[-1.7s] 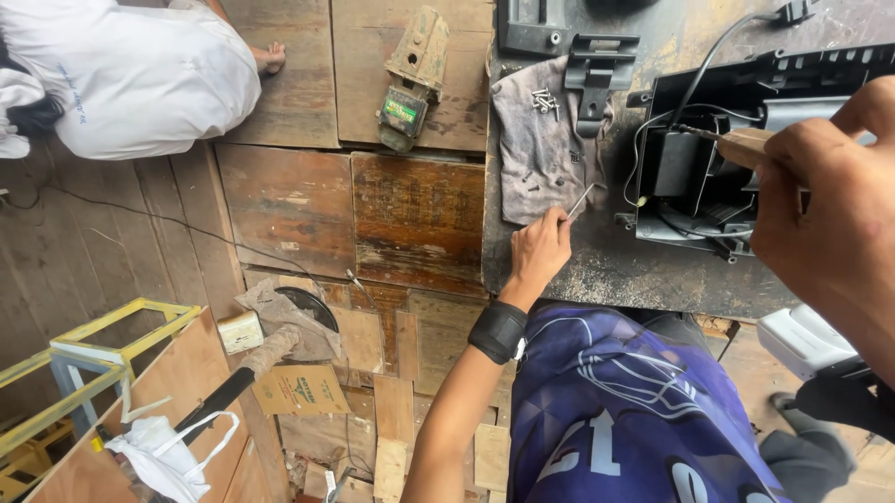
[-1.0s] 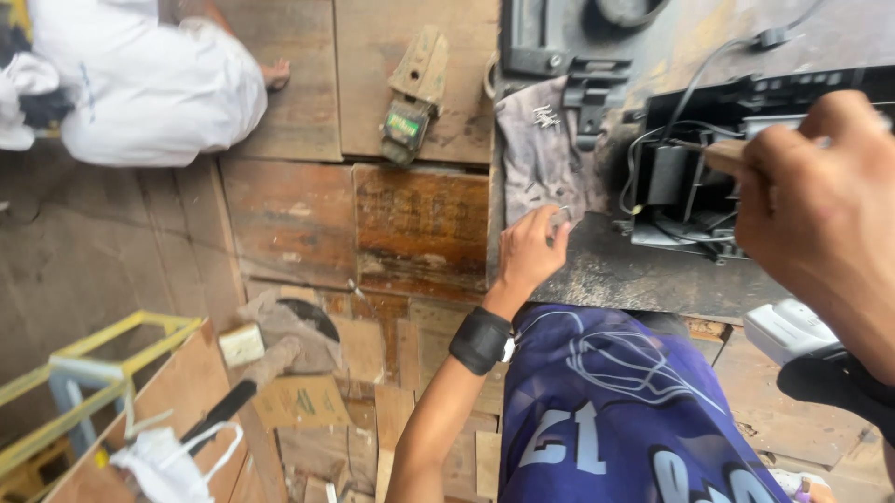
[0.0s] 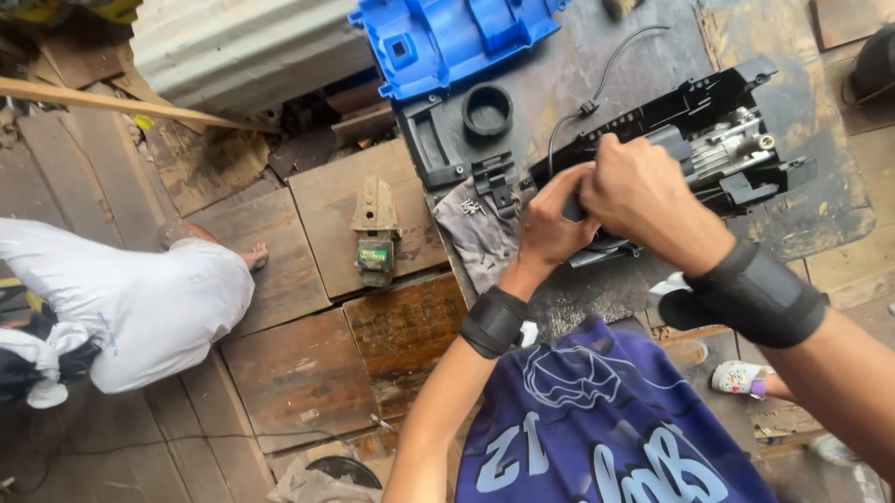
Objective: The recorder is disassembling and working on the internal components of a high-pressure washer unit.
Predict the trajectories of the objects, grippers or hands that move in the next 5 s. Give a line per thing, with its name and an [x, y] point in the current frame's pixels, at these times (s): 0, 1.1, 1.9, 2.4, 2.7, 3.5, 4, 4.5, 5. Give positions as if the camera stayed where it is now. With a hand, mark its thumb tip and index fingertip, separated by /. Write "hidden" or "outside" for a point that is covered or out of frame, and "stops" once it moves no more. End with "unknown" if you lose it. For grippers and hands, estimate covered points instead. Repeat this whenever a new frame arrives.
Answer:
wooden-handled screwdriver: hidden hidden [595, 232] [594, 228] [587, 222] [598, 213] [598, 211] [595, 202] [591, 193]
left hand: [602, 208]/[589, 167] [611, 195]/[596, 156] [588, 204]/[570, 201] [585, 197]/[569, 172] [591, 188]/[574, 164] [581, 187]/[575, 166] [588, 184]/[583, 166] [585, 181]/[576, 162] [582, 166]/[574, 156]
right hand: [586, 173]/[613, 171] [604, 204]/[610, 180] [602, 210]/[609, 178] [606, 214]/[597, 193] [604, 205]/[598, 171] [621, 203]/[602, 159] [618, 200]/[607, 157] [619, 201]/[601, 164] [607, 190]/[602, 160]

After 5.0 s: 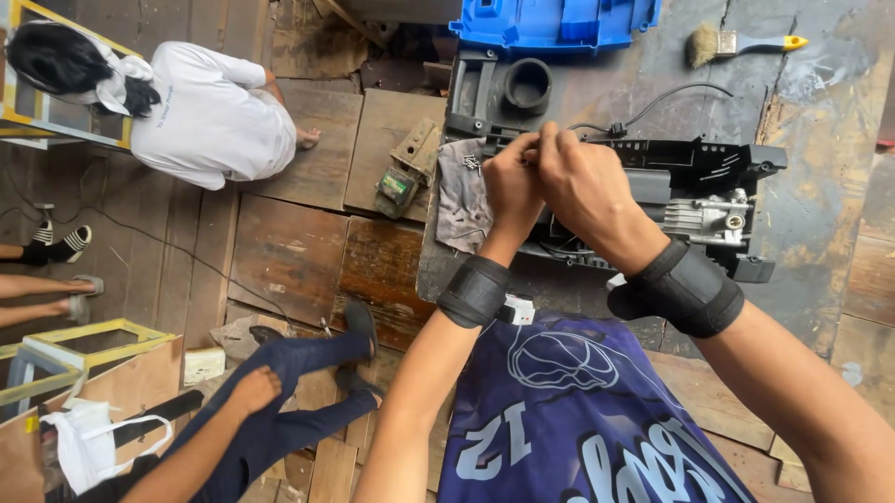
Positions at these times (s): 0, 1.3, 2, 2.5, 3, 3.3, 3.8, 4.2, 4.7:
wooden-handled screwdriver: [530, 155] hidden hidden [569, 163] [603, 182] [589, 184] [593, 178] [594, 188] [595, 191]
left hand: [547, 141]/[544, 128] [574, 172]/[577, 155] [583, 181]/[586, 168] [546, 207]/[513, 183] [543, 203]/[533, 193] [544, 201]/[532, 191] [544, 202]/[533, 193] stops
right hand: [545, 159]/[551, 129] [564, 148]/[591, 151] [573, 151]/[602, 151] [602, 161]/[571, 160] [639, 200]/[614, 190] [618, 203]/[602, 188] [608, 177]/[614, 174] [616, 196]/[609, 190] [635, 199]/[613, 184]

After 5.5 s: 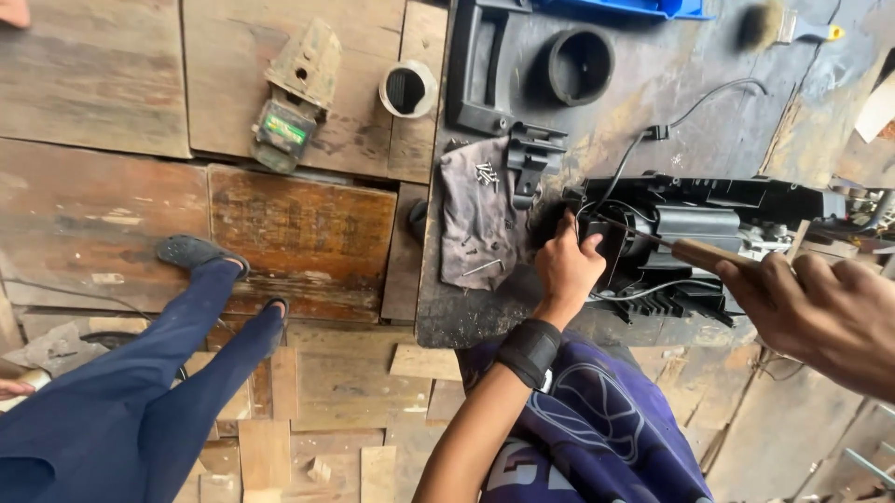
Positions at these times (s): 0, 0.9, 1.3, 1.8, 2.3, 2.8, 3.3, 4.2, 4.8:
wooden-handled screwdriver: [695, 253] [703, 264] [697, 264] [709, 268] [708, 266] [709, 273] [683, 283] [704, 264] [698, 269]
right hand: [770, 310]/[728, 275] [753, 316]/[736, 274] [760, 316]/[732, 274] [759, 313]/[751, 275] [753, 312]/[731, 271] [751, 317]/[735, 288] [754, 337]/[704, 297] [752, 300]/[746, 267] [745, 310]/[739, 268]

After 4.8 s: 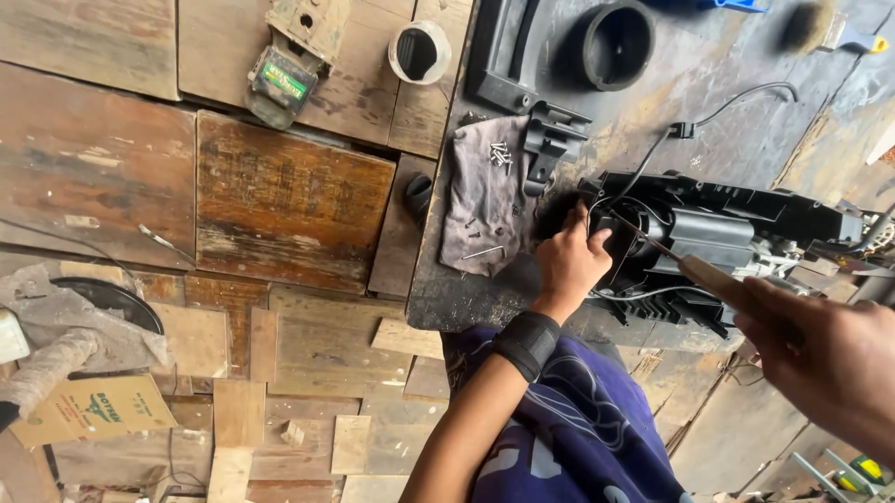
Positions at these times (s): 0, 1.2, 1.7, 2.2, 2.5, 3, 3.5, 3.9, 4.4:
wooden-handled screwdriver: [705, 275] [700, 275] [756, 279] [676, 386] [643, 393] [700, 375] [694, 363] [670, 346] [678, 329]
left hand: [602, 230]/[584, 202] [599, 228]/[581, 202] [601, 224]/[581, 198] [599, 269]/[620, 212] [598, 270]/[621, 224] [600, 268]/[631, 216] [607, 270]/[611, 270] [607, 275]/[602, 277] [594, 272]/[623, 256]
right hand: [749, 320]/[746, 278] [757, 340]/[723, 296] [801, 335]/[785, 307] [708, 434]/[709, 427] [678, 434]/[681, 430] [721, 427]/[724, 405] [717, 412]/[720, 393] [705, 401]/[697, 369] [728, 393]/[702, 343]

